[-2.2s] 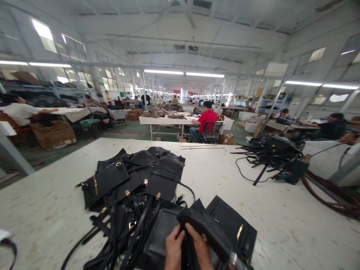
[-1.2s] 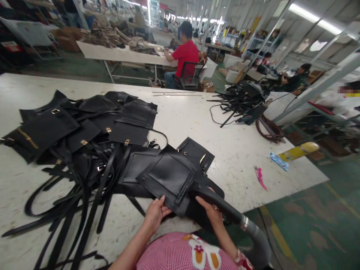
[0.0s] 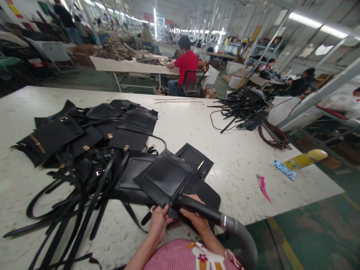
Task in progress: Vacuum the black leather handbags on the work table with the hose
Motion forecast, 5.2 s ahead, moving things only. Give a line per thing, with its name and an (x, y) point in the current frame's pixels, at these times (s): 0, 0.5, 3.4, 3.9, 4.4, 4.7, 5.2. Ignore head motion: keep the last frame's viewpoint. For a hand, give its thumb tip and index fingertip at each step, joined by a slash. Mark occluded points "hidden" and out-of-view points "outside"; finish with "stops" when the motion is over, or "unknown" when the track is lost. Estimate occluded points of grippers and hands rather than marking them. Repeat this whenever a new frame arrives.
vacuum hose with black nozzle: (215, 208) (215, 204) hidden (322, 248) (229, 233) (189, 209) (186, 196)
black leather handbag with wrapped handle: (175, 186) (172, 187) (172, 195) (183, 150) (168, 196) (168, 187) (167, 186)
left hand: (171, 205)/(170, 203) (142, 192)/(136, 190) (160, 218)/(177, 207) (163, 139)/(165, 140) (143, 194)/(153, 190) (147, 195)/(151, 194) (147, 196)/(150, 194)

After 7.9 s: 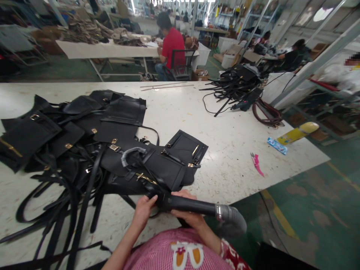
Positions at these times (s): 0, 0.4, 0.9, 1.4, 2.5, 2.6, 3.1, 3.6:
vacuum hose with black nozzle: (204, 208) (205, 214) (213, 190) hidden hidden (214, 179) (209, 169) (210, 175)
left hand: (160, 197)/(159, 197) (158, 199)/(157, 196) (156, 202)/(155, 200) (154, 200)/(151, 198) (158, 197)/(156, 195) (157, 199)/(154, 197) (154, 195)/(148, 201) (158, 190)/(160, 188)
right hand: (173, 210)/(173, 194) (172, 214)/(172, 198) (184, 181)/(187, 172) unknown

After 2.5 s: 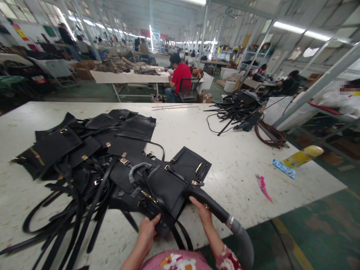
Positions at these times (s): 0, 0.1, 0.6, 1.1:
vacuum hose with black nozzle: hidden (219, 199) (213, 187) (214, 194)
left hand: (161, 215)/(159, 213) (160, 216)/(157, 214) (158, 211)/(152, 218) (163, 206)/(164, 204)

